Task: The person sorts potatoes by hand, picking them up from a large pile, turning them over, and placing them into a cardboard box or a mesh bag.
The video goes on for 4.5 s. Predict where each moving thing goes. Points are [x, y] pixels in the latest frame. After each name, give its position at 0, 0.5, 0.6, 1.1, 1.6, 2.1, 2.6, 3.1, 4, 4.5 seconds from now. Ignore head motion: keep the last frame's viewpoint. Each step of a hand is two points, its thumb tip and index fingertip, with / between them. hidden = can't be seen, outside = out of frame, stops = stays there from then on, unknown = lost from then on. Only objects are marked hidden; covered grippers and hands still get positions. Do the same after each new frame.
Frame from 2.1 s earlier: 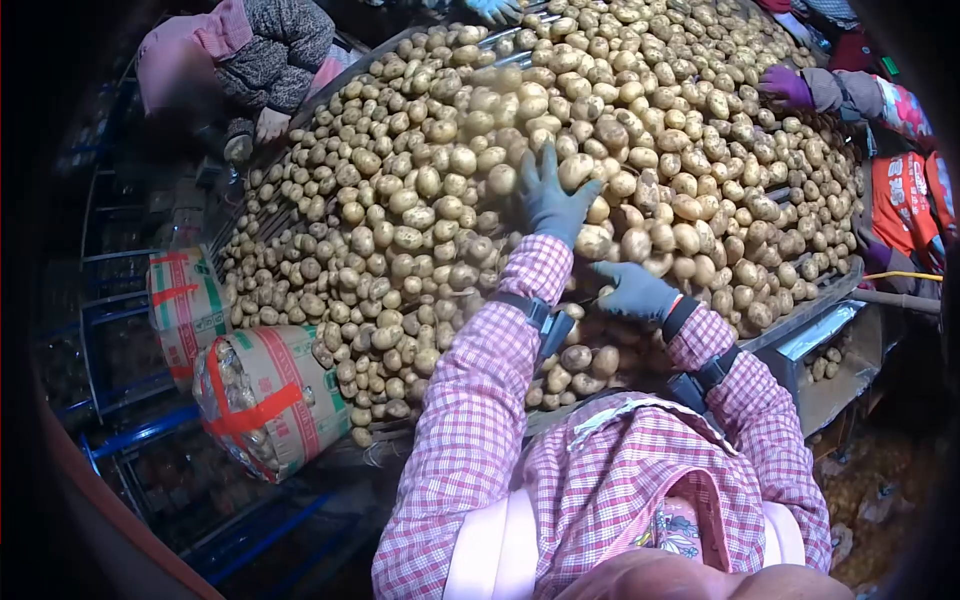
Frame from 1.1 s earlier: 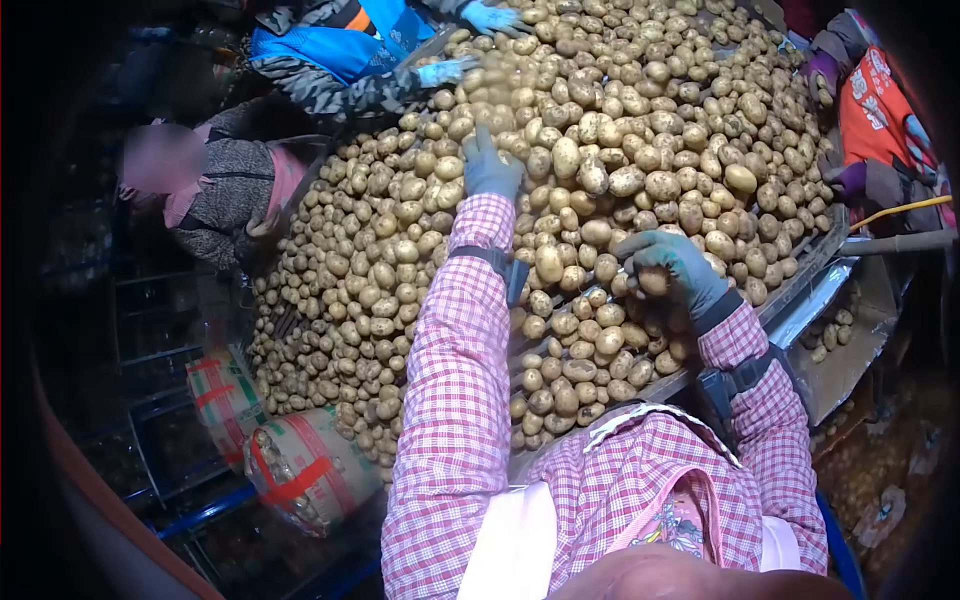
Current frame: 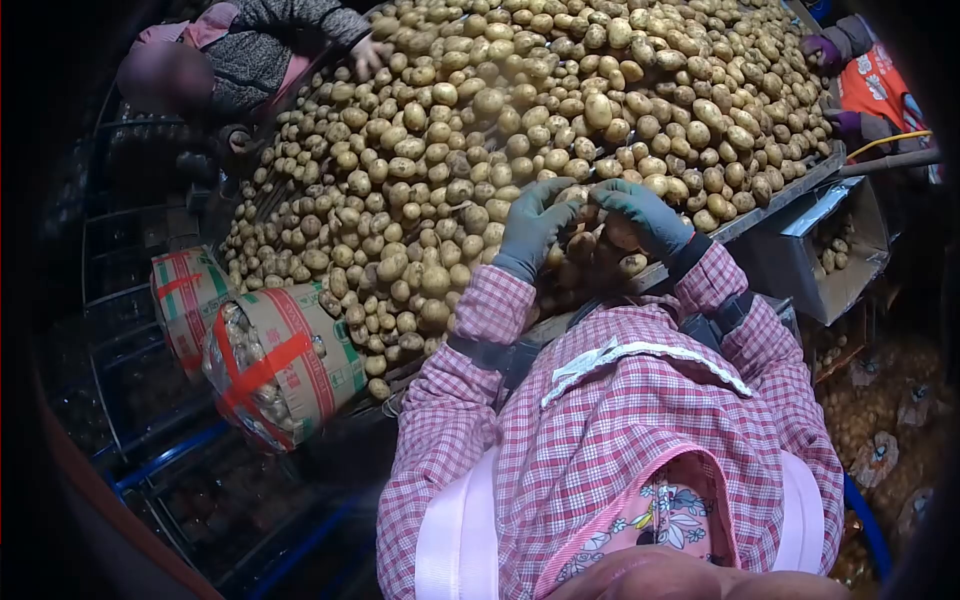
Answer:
brownish potato: [621, 232] [618, 245] [617, 248] [614, 262] [617, 250] [626, 248] [636, 244] [663, 248] [839, 244] hidden
pale yellow potato: [574, 201] [586, 227] [588, 228] [582, 219] [584, 213] [587, 216] [614, 208] [652, 211] [849, 218] hidden
left hand: [574, 204]/[571, 184] [584, 230]/[587, 206] [579, 230]/[587, 208] [570, 231]/[576, 206] [562, 213]/[568, 200] [585, 210]/[589, 199] [577, 210]/[583, 203] [629, 210]/[628, 202] [616, 196]/[622, 184] [490, 145]/[487, 141]
right hand: [603, 203]/[586, 195] [586, 247]/[587, 209] [586, 249]/[587, 212] [592, 233]/[579, 215] [599, 222]/[582, 199] [593, 234]/[581, 180] [612, 218]/[597, 190] [646, 224]/[641, 210] [864, 232]/[851, 221] [875, 244]/[868, 232]

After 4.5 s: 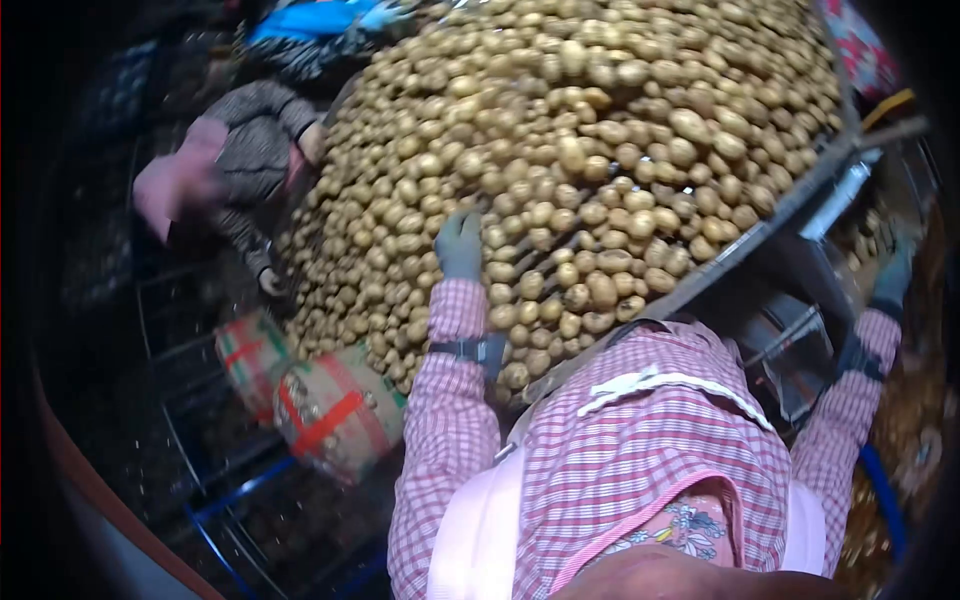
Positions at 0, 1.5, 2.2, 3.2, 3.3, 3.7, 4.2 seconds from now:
pale yellow potato: hidden [595, 220] [636, 220] hidden hidden hidden hidden
small oval potato: hidden hidden hidden [594, 150] [601, 159] [602, 166] [631, 194]
pale yellow potato: hidden hidden hidden hidden hidden [523, 103] [610, 172]
left hand: [473, 216]/[472, 211] [596, 243]/[594, 218] [629, 224]/[631, 206] [540, 103]/[529, 99] [489, 81]/[478, 74] [524, 103]/[524, 92] [431, 110]/[411, 100]
right hand: [902, 231]/[894, 215] [594, 223]/[585, 201] [778, 147]/[771, 120] [588, 119]/[571, 136] [590, 135]/[578, 151] [585, 134]/[566, 140] [615, 141]/[587, 170]

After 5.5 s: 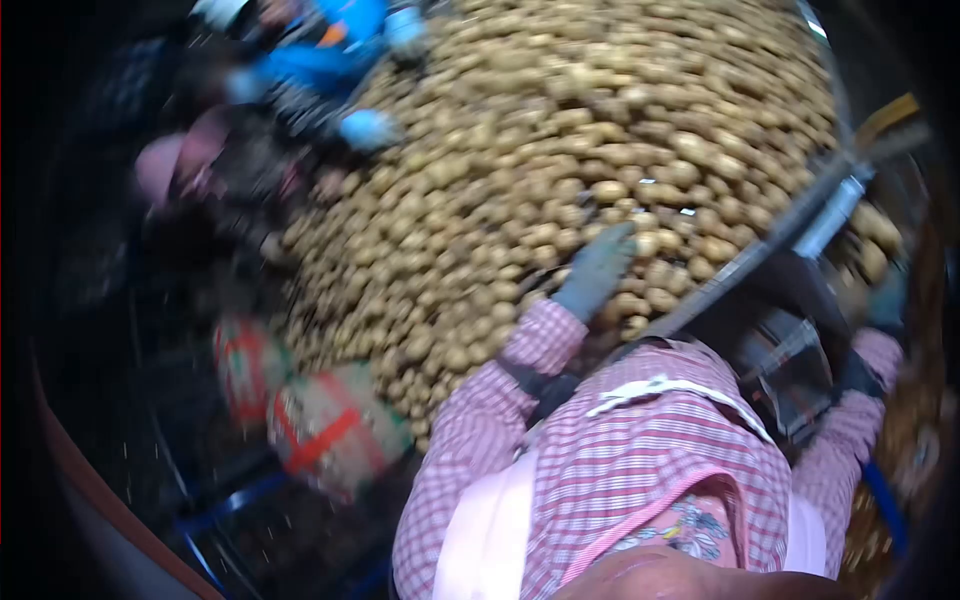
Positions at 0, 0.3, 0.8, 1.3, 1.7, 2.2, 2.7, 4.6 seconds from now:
small tan potato: hidden hidden hidden hidden [579, 223] [564, 253] [584, 277] hidden
pale yellow potato: hidden hidden hidden hidden [442, 246] [487, 234] hidden hidden
left hand: [629, 249]/[627, 228] [451, 207]/[443, 205] [507, 210]/[489, 198] [488, 133]/[474, 122] [449, 236]/[432, 225] [501, 240]/[476, 220] [400, 237]/[390, 238] [440, 249]/[426, 251]
right hand: [894, 248]/[877, 234] [868, 212]/[855, 195] [569, 172]/[557, 177] [566, 194]/[555, 203] [570, 196]/[558, 216] [549, 245]/[534, 249] [560, 270]/[549, 256] [850, 182]/[840, 155]

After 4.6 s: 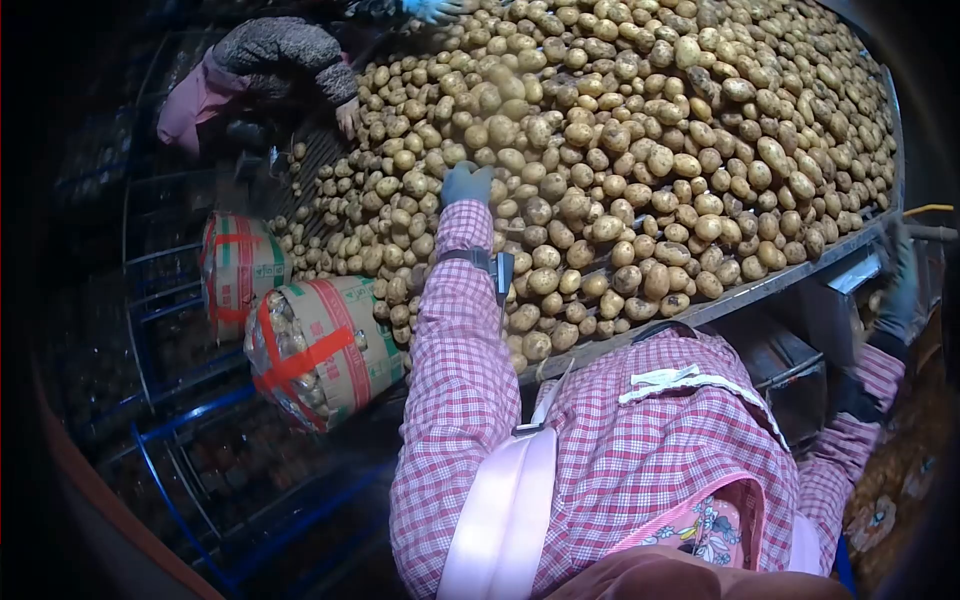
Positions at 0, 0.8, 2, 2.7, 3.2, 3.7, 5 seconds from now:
small oval potato: [466, 169] [635, 251] hidden hidden hidden hidden hidden
pale yellow potato: hidden hidden hidden hidden hidden [549, 234] [606, 236]
left hand: [493, 171]/[473, 171] [511, 130]/[490, 116] [491, 266]/[489, 251] [546, 248]/[512, 209] [453, 275]/[440, 255] [555, 232]/[550, 212] [594, 250]/[596, 218]
right hand: [901, 245]/[897, 218] [616, 229]/[602, 233] [779, 217]/[765, 195] [566, 284]/[556, 259] [642, 193]/[628, 184] [617, 254]/[602, 266] [600, 256]/[607, 216]

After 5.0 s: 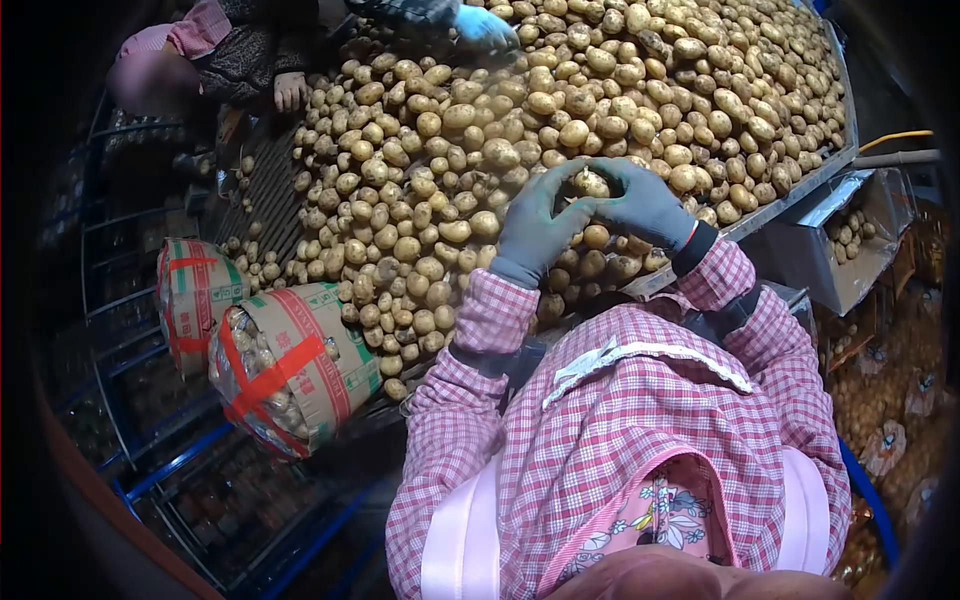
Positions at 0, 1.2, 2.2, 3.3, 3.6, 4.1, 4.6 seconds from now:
round brown potato: hidden hidden hidden [644, 157] [598, 214] [623, 234] [700, 237]
large mottled potato: hidden hidden hidden [571, 188] [561, 192] [561, 209] [615, 196]
left hand: [579, 199]/[576, 169] [536, 202]/[546, 201] [641, 152]/[632, 122] [569, 202]/[564, 175] [566, 217]/[555, 167] [571, 215]/[572, 189] [604, 168]/[622, 177]
right hand: [586, 205]/[585, 167] [643, 196]/[620, 215] [776, 146]/[761, 141] [663, 145]/[645, 138] [587, 186]/[574, 190] [613, 232]/[596, 221] [681, 221]/[663, 211]

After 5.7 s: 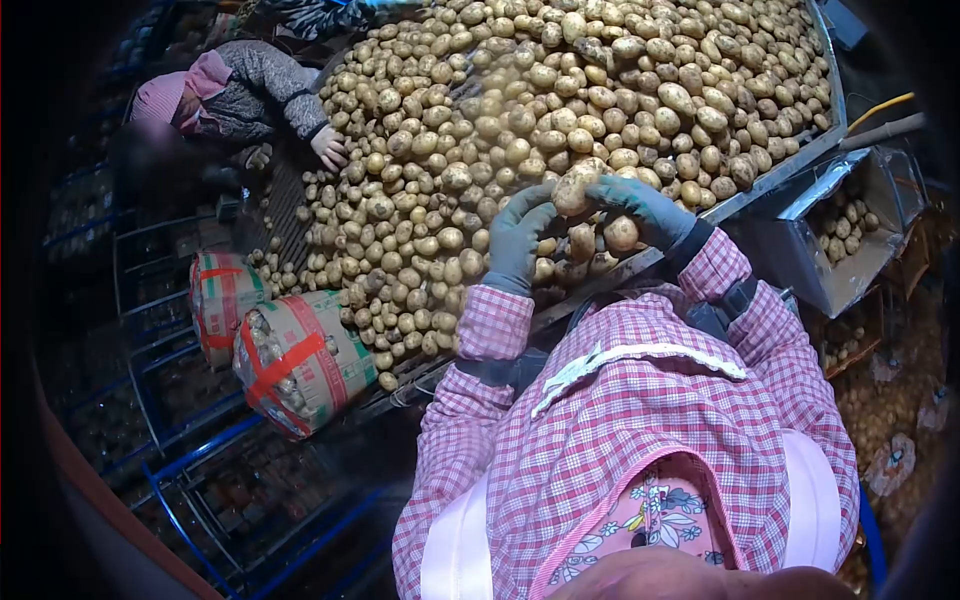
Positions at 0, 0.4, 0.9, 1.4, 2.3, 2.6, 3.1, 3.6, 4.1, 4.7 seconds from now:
round brown potato: [621, 232] [629, 226] [680, 217] [677, 207] [668, 204] [658, 206] [693, 201] [744, 230] [833, 324] hidden
large mottled potato: [576, 190] [602, 191] [663, 181] [659, 176] [645, 178] [634, 175] [674, 166] [733, 193] [845, 300] hidden
pale yellow potato: hidden hidden hidden [591, 169] [501, 178] [467, 196] hidden hidden hidden hidden
left hand: [548, 204]/[551, 192] [548, 218]/[553, 211] [589, 236]/[581, 208] [600, 192]/[597, 169] [490, 172]/[498, 163] [468, 191]/[460, 183] [545, 199]/[520, 168] stops
right hand: [595, 187]/[576, 193] [611, 175]/[594, 184] [676, 170]/[657, 172] [672, 164]/[652, 163] [659, 158]/[641, 164] [646, 161]/[633, 170] [689, 162]/[674, 169] [755, 185]/[726, 184] [863, 306]/[846, 293] [886, 322]/[883, 313]

